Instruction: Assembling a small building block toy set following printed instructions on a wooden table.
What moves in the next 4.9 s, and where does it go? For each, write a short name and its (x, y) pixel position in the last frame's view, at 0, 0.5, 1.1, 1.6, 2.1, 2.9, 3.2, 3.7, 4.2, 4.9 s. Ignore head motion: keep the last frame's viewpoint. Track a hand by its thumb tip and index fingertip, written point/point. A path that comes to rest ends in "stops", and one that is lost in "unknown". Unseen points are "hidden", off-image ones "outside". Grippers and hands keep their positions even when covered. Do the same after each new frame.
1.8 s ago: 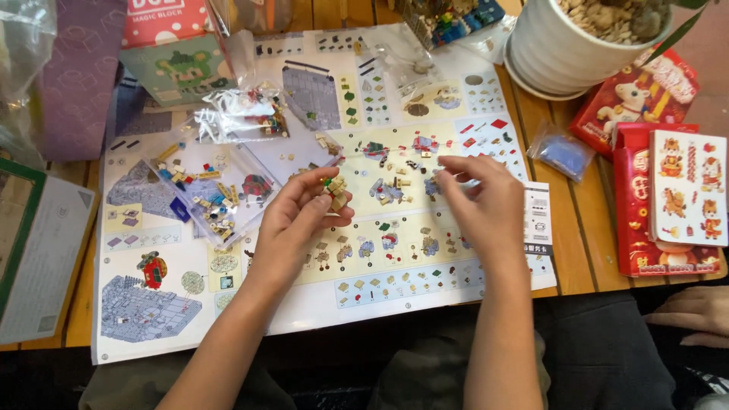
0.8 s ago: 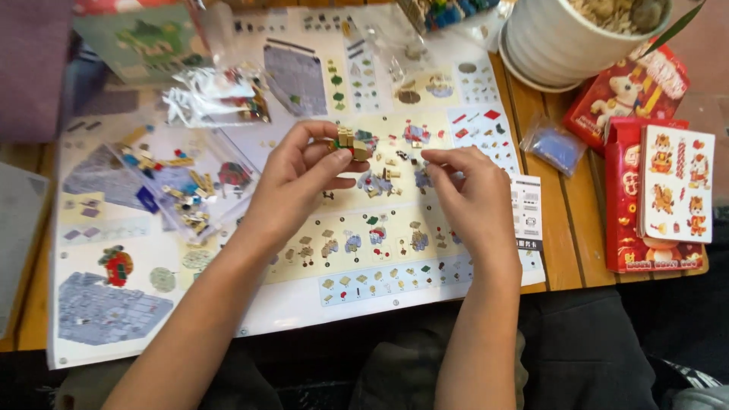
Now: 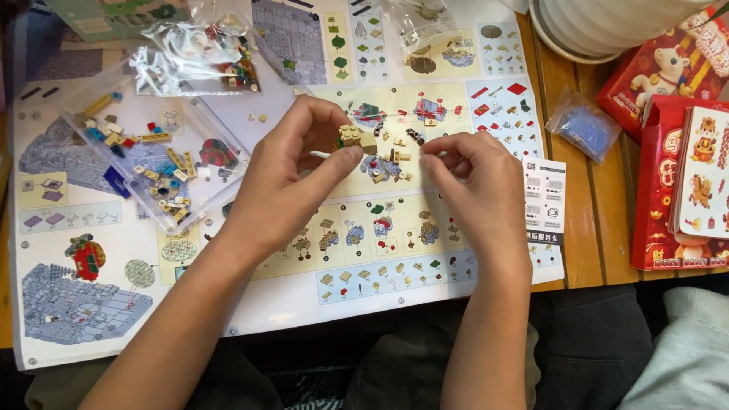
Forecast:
tan block figure with green and red trim: (358, 139) (371, 139) (374, 149) (373, 153) (368, 163) (378, 139) (372, 136) (362, 129) (362, 149) (379, 176)
left hand: (358, 149)/(348, 135) (363, 148)/(364, 127) (367, 156)/(368, 138) (369, 163)/(367, 143) (360, 164)/(365, 148) (373, 147)/(376, 133) (374, 151)/(371, 128) (366, 148)/(356, 129) (376, 166)/(371, 111) (391, 168)/(396, 168)
right hand: (429, 159)/(422, 152) (464, 172)/(454, 156) (455, 196)/(434, 201) (449, 245)/(437, 257) (448, 184)/(428, 180) (448, 167)/(426, 160) (474, 170)/(455, 155) (488, 133)/(471, 117) (529, 154)/(514, 138) (395, 217)/(406, 172)

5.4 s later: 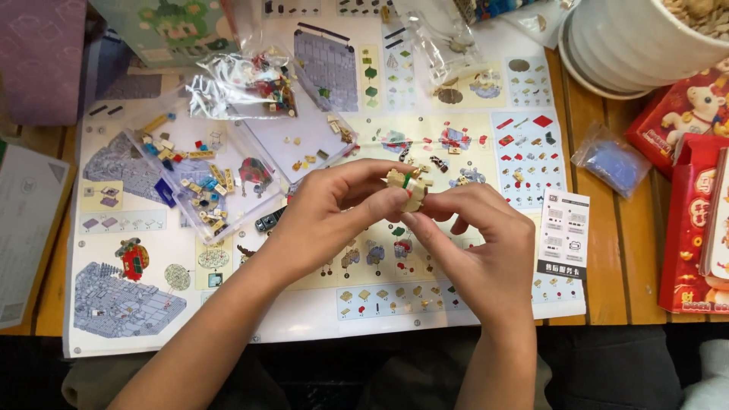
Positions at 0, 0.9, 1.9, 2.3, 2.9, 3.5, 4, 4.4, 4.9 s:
tan block figure with green and red trim: (407, 189) (397, 185) (356, 202) (363, 202) (395, 190) (387, 184) (384, 182) (379, 210) (356, 189)
left hand: (403, 195)/(416, 174) (386, 187)/(407, 170) (340, 224)/(349, 189) (360, 213)/(360, 194) (382, 201)/(385, 183) (377, 187)/(396, 165) (374, 181)/(394, 166) (371, 217)/(387, 202) (354, 187)/(353, 169)
right hand: (406, 215)/(417, 209) (463, 195)/(456, 186) (518, 186)/(516, 175) (529, 185)/(526, 176) (533, 192)/(528, 179) (568, 195)/(561, 182) (576, 198)/(569, 185) (520, 208)/(509, 197) (484, 205)/(475, 191)

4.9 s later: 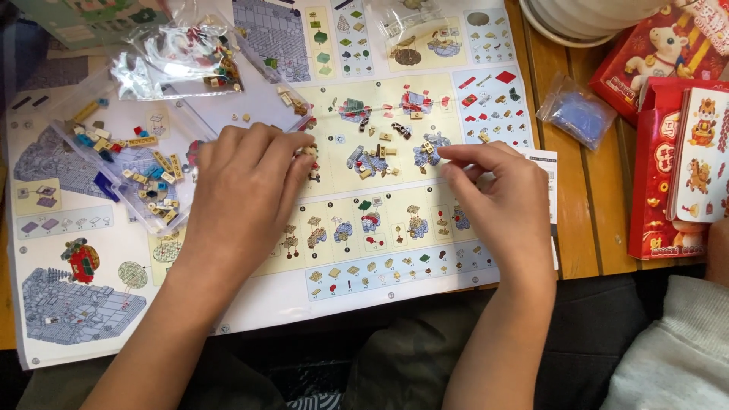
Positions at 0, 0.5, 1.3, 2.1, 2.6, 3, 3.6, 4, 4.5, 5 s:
tan block figure with green and red trim: (310, 163) (301, 140) (301, 140) (301, 140) (301, 140) (301, 140) (301, 140) hidden hidden hidden
tiny tan brick: (366, 173) (366, 173) (366, 173) hidden hidden hidden (354, 184) (371, 174) (398, 157) (378, 145)
left hand: (308, 161)/(306, 142) (303, 149)/(305, 129) (351, 192)/(352, 179) (347, 185)/(348, 172) (357, 197)/(362, 179) (347, 174)/(359, 144) (339, 194)/(335, 187) (369, 151)/(370, 151) (395, 158)/(396, 161) (370, 150)/(374, 143)
right hand: (447, 168)/(437, 155) (451, 175)/(437, 163) (432, 154)/(432, 144) (389, 138)/(390, 135) (463, 135)/(462, 134) (423, 139)/(420, 136) (455, 123)/(448, 119) (457, 112)/(455, 102) (406, 158)/(402, 152) (380, 157)/(381, 148)

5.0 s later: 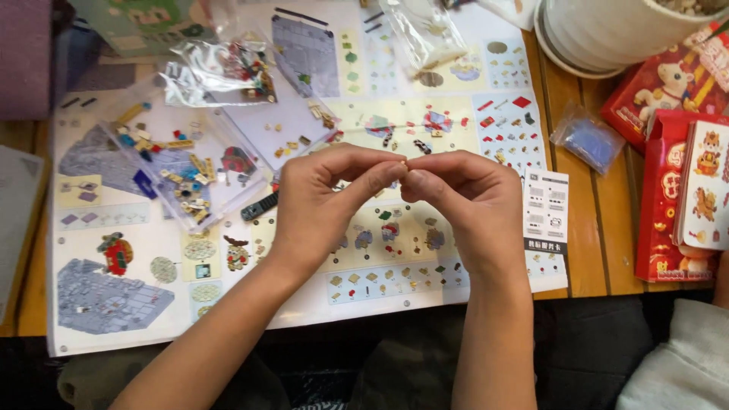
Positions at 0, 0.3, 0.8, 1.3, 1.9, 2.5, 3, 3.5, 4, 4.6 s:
tiny tan brick: (404, 164) (399, 160) (396, 158) (387, 153) (394, 169) (392, 164) (391, 172) (388, 164) (369, 157) (365, 193)
left hand: (399, 169)/(403, 163) (390, 163)/(400, 152) (389, 162)/(401, 154) (380, 156)/(392, 161) (393, 177)/(399, 157) (387, 174)/(389, 153) (389, 187)/(389, 162) (391, 173)/(391, 156) (374, 164)/(371, 147) (361, 195)/(361, 189)
right hand: (407, 175)/(408, 167) (407, 166)/(410, 158) (400, 166)/(405, 155) (390, 164)/(395, 156) (405, 168)/(403, 157) (402, 168)/(400, 160) (402, 173)/(397, 166) (396, 168)/(393, 156) (375, 162)/(378, 151) (377, 206)/(380, 194)

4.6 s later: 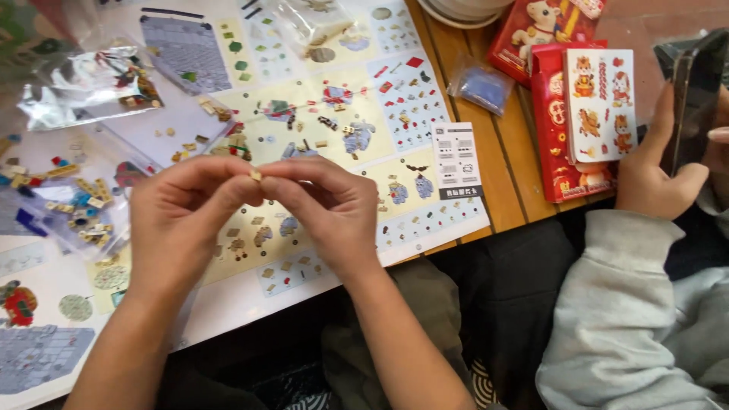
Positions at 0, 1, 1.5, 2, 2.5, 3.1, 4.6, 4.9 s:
tiny tan brick: (255, 175) (260, 179) (271, 179) (260, 174) (260, 168) (261, 183) (252, 179) (259, 179)
left hand: (255, 180)/(255, 173) (251, 180)/(272, 170) (272, 181)/(278, 171) (260, 180)/(262, 166) (258, 174)/(256, 170) (255, 184)/(250, 176) (241, 184)/(245, 170) (240, 185)/(253, 172)
right hand: (266, 184)/(266, 172) (262, 177)/(258, 165) (269, 179)/(267, 163) (263, 176)/(259, 164) (279, 170)/(264, 158) (269, 182)/(257, 185) (262, 179)/(262, 176) (270, 181)/(266, 180)

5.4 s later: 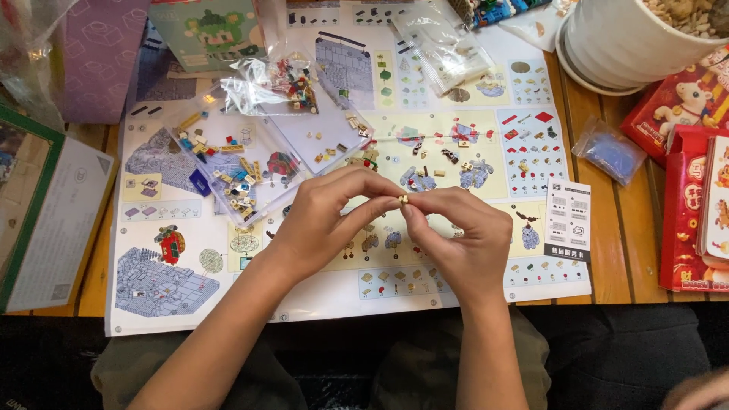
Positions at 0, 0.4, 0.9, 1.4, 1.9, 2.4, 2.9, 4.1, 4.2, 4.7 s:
tiny tan brick: (403, 199) (404, 201) (405, 219) (420, 239) (428, 222) hidden hidden hidden hidden hidden
left hand: (394, 200)/(402, 192) (397, 202)/(405, 192) (396, 219)/(405, 209) (412, 252)/(414, 237) (410, 224)/(429, 217) (412, 217)/(432, 205) (414, 216)/(430, 205) (366, 226)/(383, 209) (368, 231)/(382, 213) (366, 245)/(381, 223)
right hand: (408, 204)/(403, 196) (405, 202)/(400, 197) (409, 222)/(405, 219) (421, 244)/(430, 231) (537, 314)/(544, 286) (537, 333)/(549, 293) (561, 327)/(566, 292) (378, 224)/(376, 207) (420, 219)/(415, 202) (420, 186)/(413, 178)

